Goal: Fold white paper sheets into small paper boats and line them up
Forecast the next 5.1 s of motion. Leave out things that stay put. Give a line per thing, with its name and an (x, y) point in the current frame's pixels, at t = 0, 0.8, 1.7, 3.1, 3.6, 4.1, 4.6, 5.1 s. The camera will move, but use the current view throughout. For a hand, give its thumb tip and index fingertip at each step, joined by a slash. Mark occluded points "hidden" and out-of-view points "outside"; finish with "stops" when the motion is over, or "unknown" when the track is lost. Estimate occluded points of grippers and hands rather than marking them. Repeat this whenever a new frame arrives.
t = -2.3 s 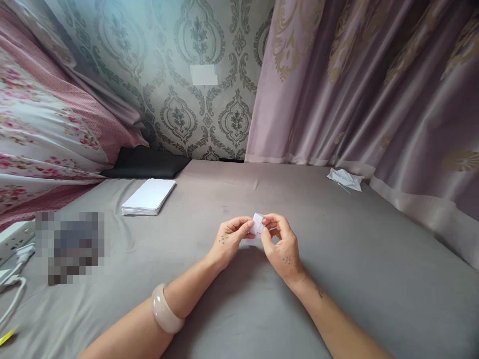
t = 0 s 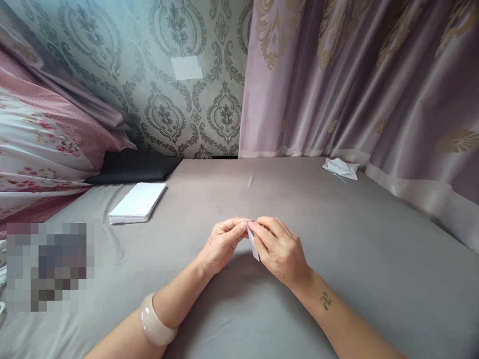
small folded white paper: (253, 240) (238, 238) (248, 240) (247, 243) (245, 242) (248, 243) (249, 244) (253, 250)
right hand: (259, 233)/(246, 224) (256, 239)/(241, 231) (252, 227)/(248, 231) (253, 230)/(247, 224) (252, 227)/(244, 220) stops

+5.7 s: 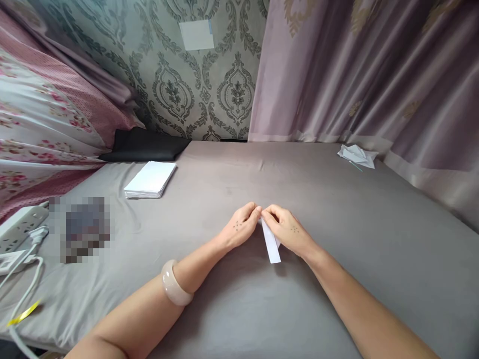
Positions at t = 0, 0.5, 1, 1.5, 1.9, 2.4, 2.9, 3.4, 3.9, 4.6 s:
small folded white paper: (270, 238) (264, 236) (264, 231) (278, 223) (265, 203) (266, 205) (267, 205) (268, 207) (267, 217) (265, 220)
left hand: (262, 207)/(254, 221) (262, 207)/(254, 219) (259, 201)/(251, 216) (269, 218)/(278, 217) (262, 203)/(265, 203) (266, 207)/(272, 202) (267, 207)/(273, 202) (269, 209)/(275, 206) (267, 208)/(269, 206) (263, 203)/(267, 205)

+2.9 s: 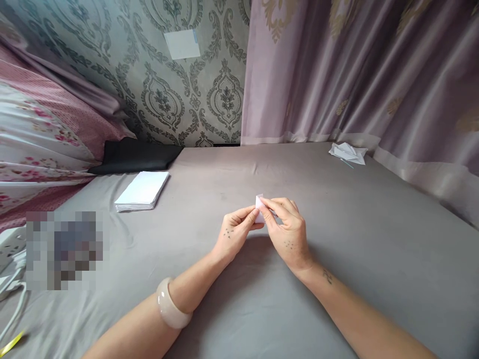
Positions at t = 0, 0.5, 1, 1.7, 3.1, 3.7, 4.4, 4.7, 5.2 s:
small folded white paper: (260, 209) (261, 211) (261, 222) (258, 225) (258, 230) (256, 232) (257, 231) stops
left hand: (260, 212)/(266, 206) (262, 214)/(269, 210) (261, 213)/(262, 210) (256, 208)/(260, 209) (254, 210)/(253, 215) (252, 211)/(251, 217) (254, 208)/(250, 214) (257, 210)/(253, 217) (255, 207)/(256, 214)
right hand: (264, 208)/(257, 200) (265, 206)/(259, 206) (265, 208)/(262, 215) (262, 210)/(257, 210) (256, 210)/(255, 211) (260, 216)/(249, 216) (257, 211)/(251, 213) (255, 212)/(253, 219) (257, 213)/(257, 215)

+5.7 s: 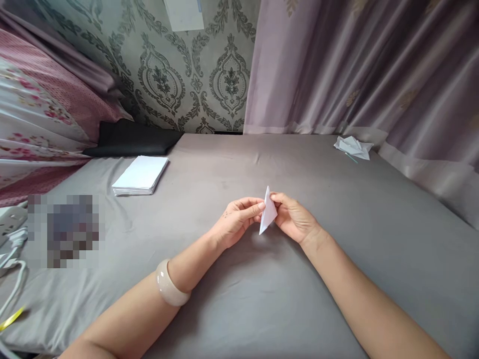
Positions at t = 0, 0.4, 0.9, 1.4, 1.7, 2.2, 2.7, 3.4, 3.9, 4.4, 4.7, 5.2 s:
small folded white paper: (268, 211) (266, 210) (256, 205) (257, 207) (260, 205) (258, 214) (260, 214) (261, 218) (255, 216) (262, 223) (270, 221) (271, 220)
left hand: (267, 205)/(268, 206) (265, 208)/(265, 205) (252, 209)/(251, 211) (255, 207)/(251, 212) (255, 208)/(252, 212) (253, 212)/(254, 212) (252, 214)/(257, 211) (266, 212)/(267, 202) (264, 213)/(262, 206) (268, 215)/(265, 213) (274, 213)/(271, 214) (272, 214)/(271, 207)
right hand: (271, 196)/(270, 198) (269, 197)/(267, 198) (256, 216)/(252, 189) (260, 212)/(251, 193) (261, 206)/(256, 202) (262, 210)/(256, 208) (266, 213)/(260, 207) (277, 217)/(270, 212) (278, 224)/(270, 217) (278, 207)/(271, 211) (282, 203)/(278, 212) (280, 204)/(274, 210)

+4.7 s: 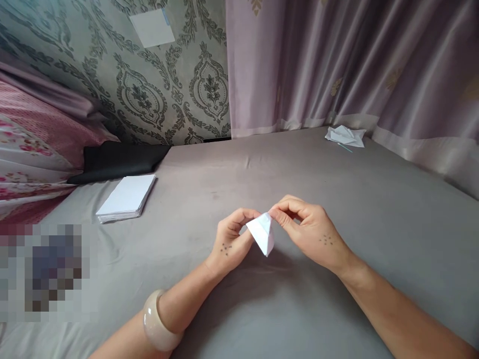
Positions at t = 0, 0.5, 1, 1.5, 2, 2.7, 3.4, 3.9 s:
left hand: (264, 223)/(262, 223) (263, 224)/(261, 216) (254, 221)/(255, 222) (249, 226)/(258, 228) (246, 231)/(256, 231) (249, 229)/(251, 232) (237, 244)/(255, 239) (237, 240)/(249, 240)
right hand: (271, 211)/(268, 221) (270, 211)/(266, 218) (264, 223)/(261, 221) (271, 230)/(260, 227) (275, 232)/(262, 229) (273, 232)/(259, 229) (274, 243)/(267, 242) (257, 232)/(262, 221)

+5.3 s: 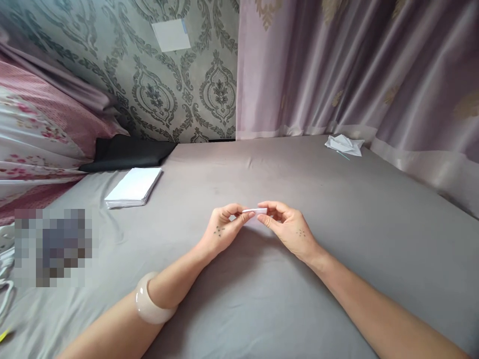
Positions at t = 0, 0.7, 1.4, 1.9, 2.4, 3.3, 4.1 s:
small folded white paper: (255, 211) (263, 220) (252, 216) stops
left hand: (255, 213)/(253, 217) (260, 223)/(258, 207) (243, 224)/(251, 220) (245, 216)/(248, 219) (242, 210)/(243, 215) stops
right hand: (259, 215)/(259, 211) (265, 209)/(261, 208) (256, 225)/(251, 221) (261, 219)/(255, 220) (262, 212)/(260, 220) (262, 212)/(262, 211) (262, 213)/(254, 214)

